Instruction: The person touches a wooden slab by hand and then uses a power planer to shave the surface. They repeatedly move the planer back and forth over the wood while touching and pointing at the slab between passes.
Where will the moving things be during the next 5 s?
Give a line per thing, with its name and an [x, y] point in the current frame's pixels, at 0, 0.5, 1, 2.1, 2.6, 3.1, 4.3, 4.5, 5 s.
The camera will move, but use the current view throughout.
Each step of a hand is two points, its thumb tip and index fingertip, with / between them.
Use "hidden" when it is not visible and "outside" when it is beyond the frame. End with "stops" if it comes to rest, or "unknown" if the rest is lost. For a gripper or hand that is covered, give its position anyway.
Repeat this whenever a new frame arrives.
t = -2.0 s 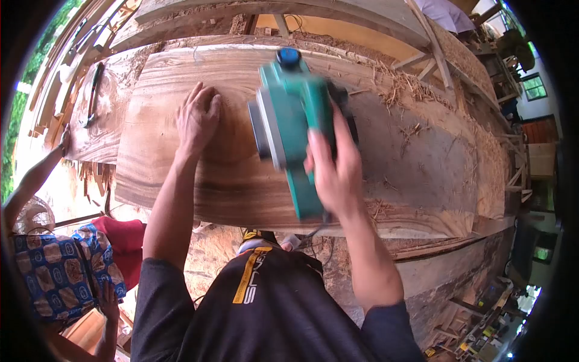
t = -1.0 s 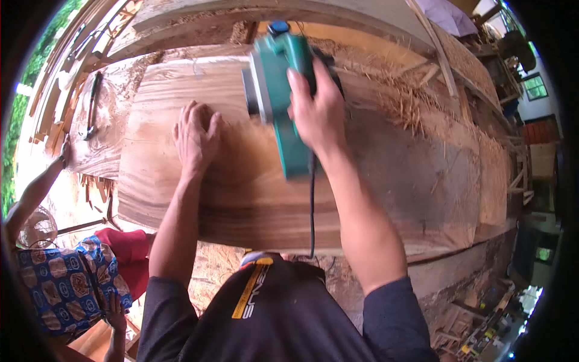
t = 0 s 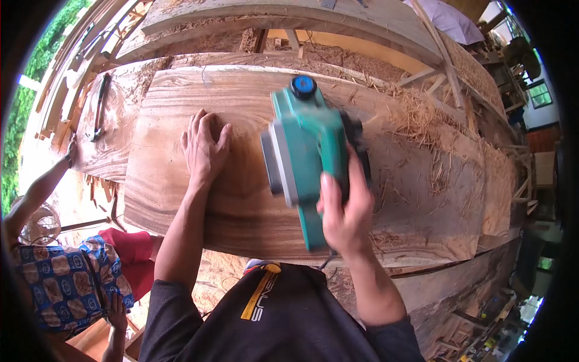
green electric power planer: [312, 152] [325, 188] [331, 227] [301, 213] [261, 168] [265, 200] [369, 166] [366, 138] [374, 247]
left hand: [226, 127]/[210, 114] [226, 126]/[210, 113] [227, 129]/[211, 115] [145, 135]/[131, 144] [143, 136]/[131, 145] [143, 137]/[130, 144] [245, 127]/[214, 113] stops
right hand: [324, 175]/[337, 145] [336, 225]/[347, 191] [341, 275]/[354, 243] [327, 259]/[336, 221] [288, 187]/[288, 146] [293, 245]/[298, 206] [380, 183]/[387, 153] [371, 143]/[376, 115] [377, 295]/[392, 264]

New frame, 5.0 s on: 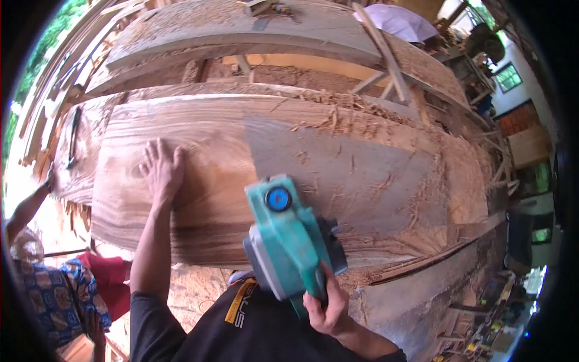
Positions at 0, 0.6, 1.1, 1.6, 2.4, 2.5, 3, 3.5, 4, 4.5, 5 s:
green electric power planer: [291, 246] [277, 206] [281, 215] [264, 187] [257, 181] [248, 144] [301, 266] [271, 178] [276, 223] [253, 191] [264, 196]
left hand: [178, 150]/[156, 139] [179, 149]/[157, 139] [179, 150]/[159, 139] outside outside/[442, 358] [390, 357]/[435, 330] [197, 134]/[184, 122] [197, 138]/[183, 125] unknown
right hand: [302, 295]/[317, 263] [293, 230]/[300, 199] [301, 253]/[310, 224] [287, 197]/[287, 176] [281, 182]/[277, 176] [262, 136]/[262, 130] [322, 311]/[332, 282] [279, 199]/[292, 173] [295, 267]/[305, 237] [267, 229]/[278, 202] [284, 222]/[290, 192]

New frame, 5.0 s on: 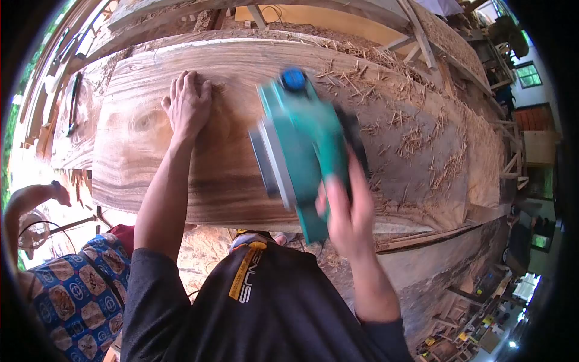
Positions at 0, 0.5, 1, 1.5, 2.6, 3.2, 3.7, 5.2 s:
green electric power planer: [306, 149] [313, 175] [282, 59] [329, 232] [301, 126] [299, 110] [290, 58] [271, 112]
right hand: [329, 183]/[336, 147] [337, 224]/[346, 190] [290, 47]/[294, 37] [345, 290]/[356, 260] [317, 177]/[330, 151] [313, 158]/[325, 134] [303, 77]/[314, 65] [291, 142]/[301, 110]

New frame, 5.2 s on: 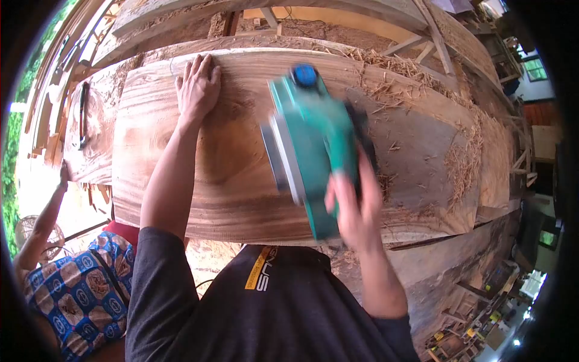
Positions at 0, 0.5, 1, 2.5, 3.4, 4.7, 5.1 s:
green electric power planer: [316, 145] [310, 182] [315, 180] [383, 234] [411, 247] [418, 173] [422, 169]
left hand: [217, 68]/[206, 54] [196, 62]/[197, 58] [201, 67]/[200, 65] [238, 75]/[226, 68] [261, 80]/[234, 66] [298, 88]/[266, 69] [299, 90]/[267, 69]
right hand: [337, 178]/[343, 142] [331, 234]/[340, 202] [343, 219]/[350, 183] [396, 282]/[402, 255] [421, 288]/[428, 265] [431, 196]/[437, 171] [432, 191]/[439, 163]

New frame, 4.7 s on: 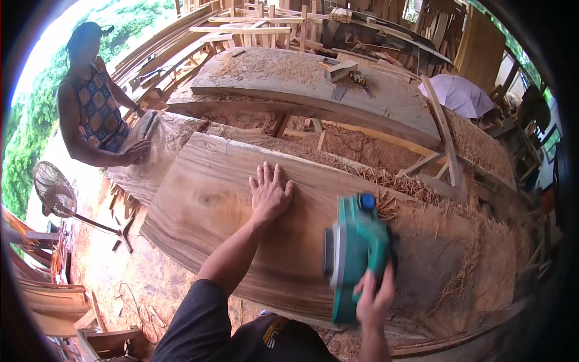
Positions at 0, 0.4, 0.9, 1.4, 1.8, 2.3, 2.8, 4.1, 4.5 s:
green electric power planer: [359, 251] [362, 248] [361, 295] [362, 226] [356, 315] [365, 204] [353, 328] [355, 326] [359, 249]
right hand: [369, 271]/[380, 252] [370, 267]/[382, 245] [363, 333]/[376, 314] [374, 235]/[381, 217] [356, 358]/[373, 337] [369, 199]/[375, 185] outside/[364, 352] outside/[369, 352] [377, 269]/[377, 257]

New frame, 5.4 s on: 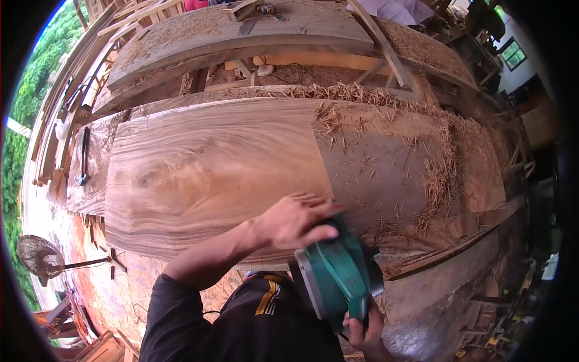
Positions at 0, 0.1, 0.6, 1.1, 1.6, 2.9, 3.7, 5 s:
green electric power planer: [337, 270] [330, 254] [285, 114] [335, 273] [291, 141] [293, 197] [259, 117] [319, 218]
left hand: [327, 230]/[331, 203] [334, 214]/[331, 193] [234, 100]/[224, 94] [225, 119]/[210, 104] [224, 120]/[209, 105] [220, 107]/[211, 101] [209, 100]/[206, 100] [217, 103]/[210, 102]
right hand: [350, 318]/[360, 291] [344, 295]/[353, 267] [289, 103]/[292, 94] [355, 320]/[356, 300] [306, 152]/[312, 134] [309, 233]/[319, 207] [265, 115]/[273, 107] [336, 266]/[347, 238]

